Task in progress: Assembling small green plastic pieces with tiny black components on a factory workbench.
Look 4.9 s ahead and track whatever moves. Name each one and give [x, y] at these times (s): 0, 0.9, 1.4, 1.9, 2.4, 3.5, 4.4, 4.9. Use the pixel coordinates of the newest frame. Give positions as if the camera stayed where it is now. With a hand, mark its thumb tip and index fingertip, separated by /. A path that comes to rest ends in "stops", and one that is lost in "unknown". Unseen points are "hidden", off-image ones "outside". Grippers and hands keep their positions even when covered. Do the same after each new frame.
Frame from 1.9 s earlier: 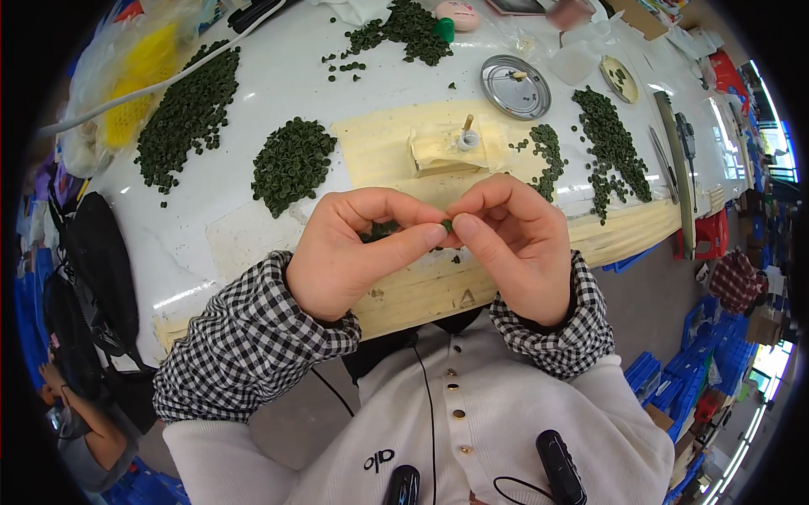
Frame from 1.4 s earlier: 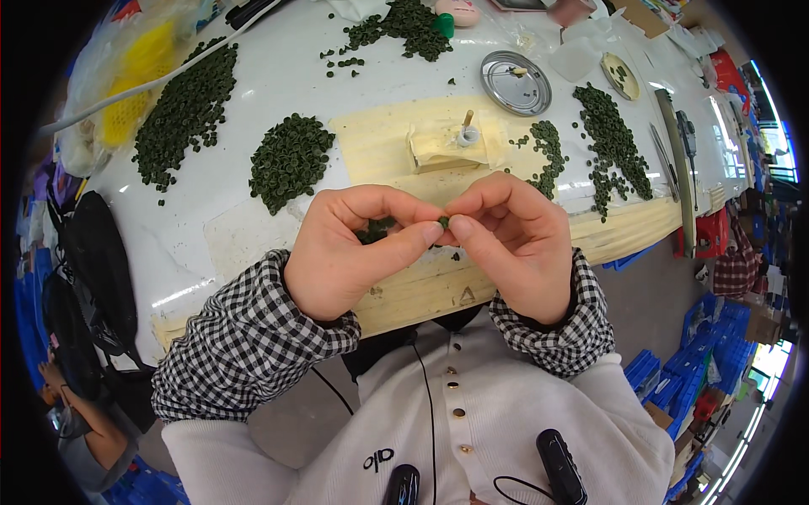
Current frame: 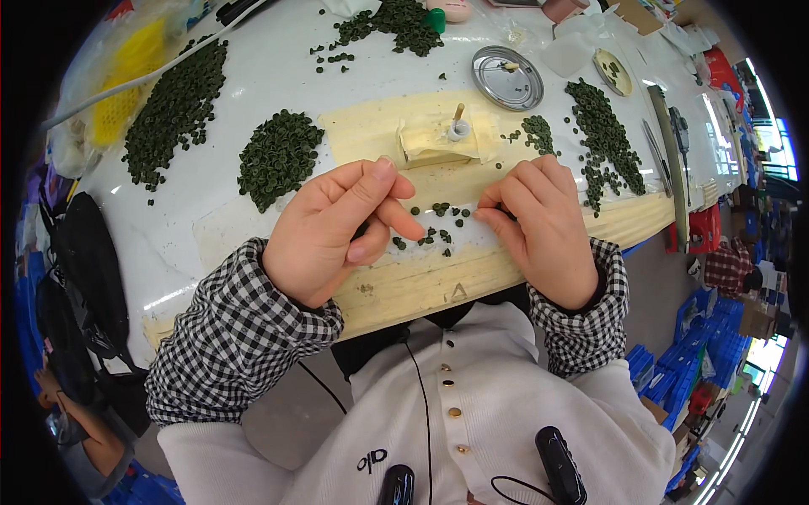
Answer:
small green plastic piece: hidden hidden [419, 196] [434, 213] [435, 223] stops
left hand: [376, 162]/[407, 190] [402, 193]/[429, 187] [401, 193]/[426, 180] [408, 208]/[424, 205] [416, 213]/[426, 227] [425, 229]/[438, 227] [420, 233]/[425, 227] [419, 235]/[425, 229]
right hand: [489, 215]/[500, 206] [468, 232]/[458, 204] [467, 229]/[461, 210] [455, 230]/[448, 213] [451, 236]/[445, 218] [457, 230]/[449, 213] [456, 226]/[448, 210] [451, 227]/[442, 211]

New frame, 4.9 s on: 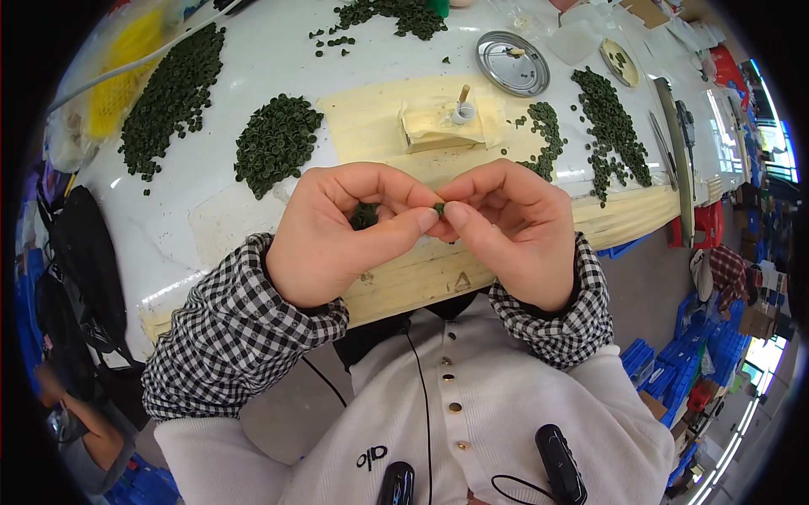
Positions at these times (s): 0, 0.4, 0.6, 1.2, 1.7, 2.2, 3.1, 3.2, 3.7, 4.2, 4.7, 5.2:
handful of green plastic pieces: [364, 216] [364, 214] [363, 211] [358, 215] [361, 217] [362, 228] [369, 229] [373, 233] [358, 227] [364, 231] [369, 236] [374, 240]
left hand: [422, 222]/[427, 215] [421, 221]/[424, 217] [424, 217]/[426, 213] [383, 169]/[413, 152] [381, 151]/[416, 155] [379, 150]/[410, 207] [407, 173]/[451, 179] [410, 182]/[451, 172] [397, 186]/[433, 178] [406, 194]/[424, 179] [393, 173]/[428, 186] [408, 179]/[434, 190]
right hand: [455, 213]/[446, 197] [457, 212]/[445, 198] [471, 201]/[463, 179] [502, 199]/[507, 191] [497, 201]/[505, 192] [515, 188]/[517, 184] [508, 191]/[501, 170] [505, 193]/[498, 171] [473, 208]/[471, 189] [472, 210]/[471, 190] [470, 210]/[470, 193] [481, 207]/[482, 190]

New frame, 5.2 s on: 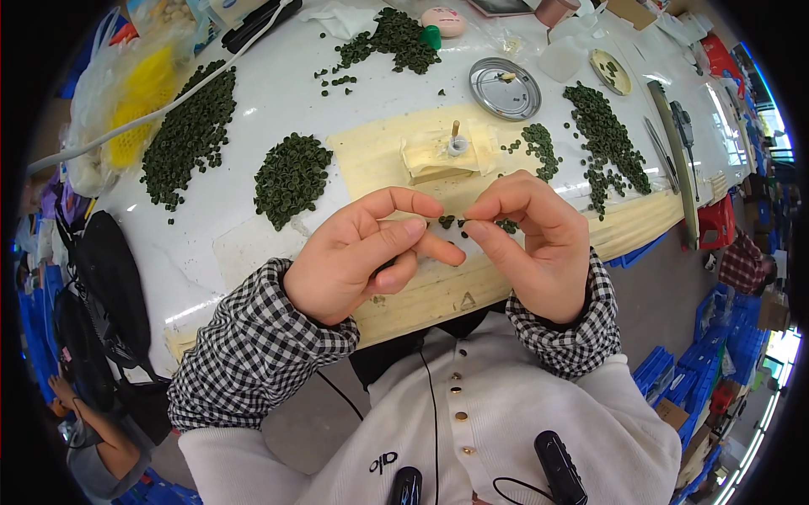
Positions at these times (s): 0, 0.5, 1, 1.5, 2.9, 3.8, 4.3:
handful of green plastic pieces: [383, 265] [381, 262] hidden hidden hidden [373, 238] [374, 239]
left hand: [411, 210]/[436, 218] [409, 206]/[438, 221] [402, 222]/[424, 214] [406, 218]/[431, 215] [400, 210]/[422, 218] [423, 232]/[434, 236] [425, 230]/[436, 239]
right hand: [477, 232]/[477, 216] [479, 227]/[476, 210] [474, 233]/[471, 215] [468, 235]/[465, 216] [452, 245]/[439, 221] [460, 243]/[457, 225] [457, 240]/[456, 224]

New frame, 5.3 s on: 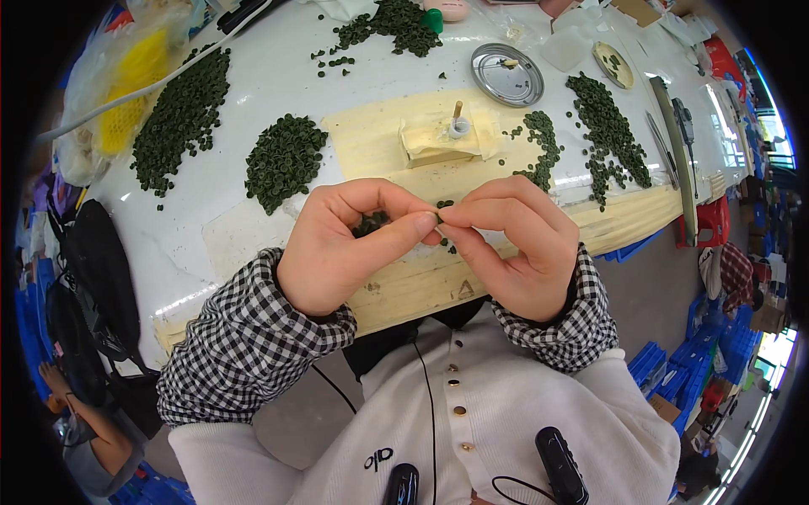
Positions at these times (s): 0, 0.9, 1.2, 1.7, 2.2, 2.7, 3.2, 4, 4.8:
left hand: [422, 222]/[431, 224] [423, 235]/[428, 229] [421, 236]/[425, 232] [414, 221]/[411, 219] [394, 187]/[423, 185] [400, 191]/[423, 187] [397, 192]/[422, 182] [399, 189]/[422, 182] [412, 214]/[429, 194]

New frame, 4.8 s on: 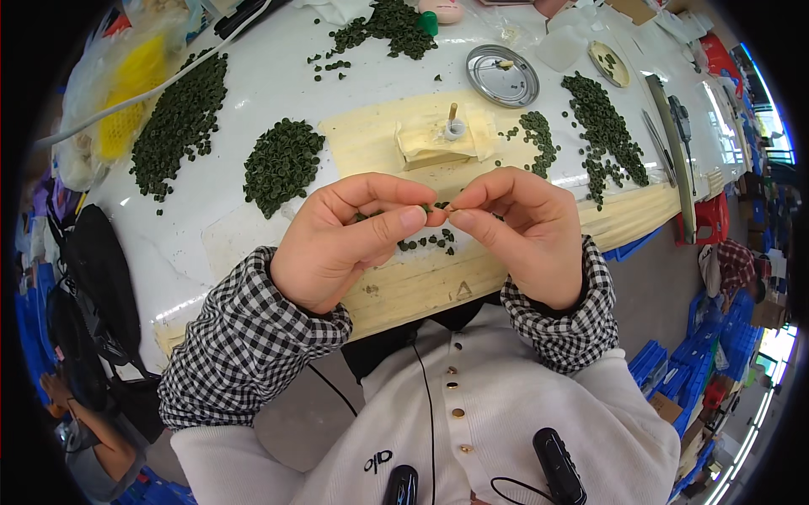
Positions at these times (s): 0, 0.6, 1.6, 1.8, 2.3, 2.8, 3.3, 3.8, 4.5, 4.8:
small green plastic piece: [427, 208] [431, 209] [417, 198] [417, 198] [431, 217] [435, 231] [440, 255] [444, 244] [440, 230] [439, 230]
handful of green plastic pieces: [363, 217] [366, 215] [349, 212] [348, 213] [358, 221] [368, 226] [381, 238] [378, 234] [369, 234] [370, 236]
left hand: [409, 216]/[425, 196] [413, 224]/[419, 201] [408, 215]/[407, 198] [405, 215]/[405, 197] [418, 230]/[414, 212] [426, 233]/[428, 217] [425, 259]/[427, 249] [429, 246]/[437, 243] [422, 241]/[427, 235] [422, 243]/[427, 237]
right hand: [463, 221]/[458, 202] [458, 220]/[447, 204] [454, 225]/[433, 193] [452, 231]/[431, 199] [455, 226]/[447, 210] [454, 240]/[452, 221] [451, 259]/[449, 238] [455, 253]/[457, 231] [458, 232]/[448, 219] [457, 237]/[448, 223]

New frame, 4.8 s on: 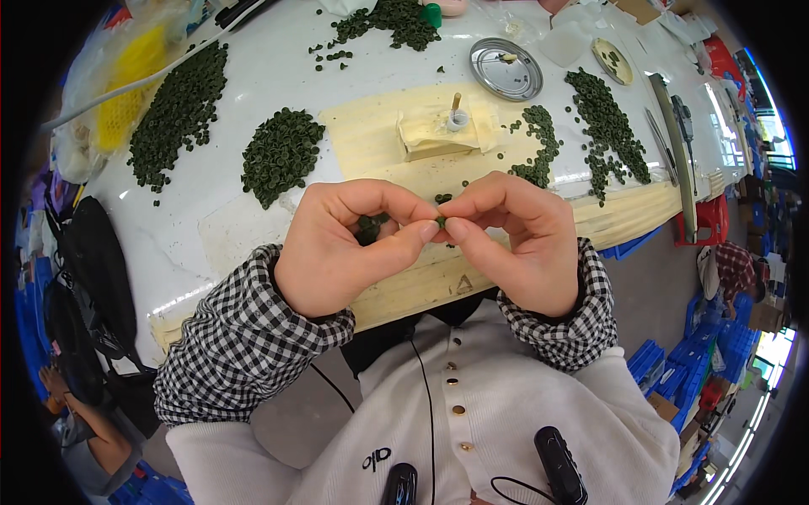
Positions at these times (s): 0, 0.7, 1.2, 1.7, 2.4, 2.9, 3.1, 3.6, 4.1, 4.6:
small green plastic piece: hidden hidden hidden hidden hidden hidden [412, 184] [419, 194] [410, 194] [425, 216]
left hand: [423, 235]/[428, 229] [413, 224]/[410, 223] [384, 174]/[410, 164] [375, 153]/[417, 177] [394, 175]/[424, 167] [392, 174]/[423, 165] [390, 181]/[421, 164] [394, 186]/[429, 189] [383, 178]/[417, 190] [401, 193]/[418, 214]
right hand: [459, 229]/[449, 215] [507, 186]/[510, 178] [477, 184]/[485, 178] [491, 194]/[488, 181] [501, 201]/[507, 205] [490, 187]/[502, 186] [476, 194]/[479, 181] [453, 194]/[456, 174] [447, 215]/[433, 187] [441, 228]/[451, 204]

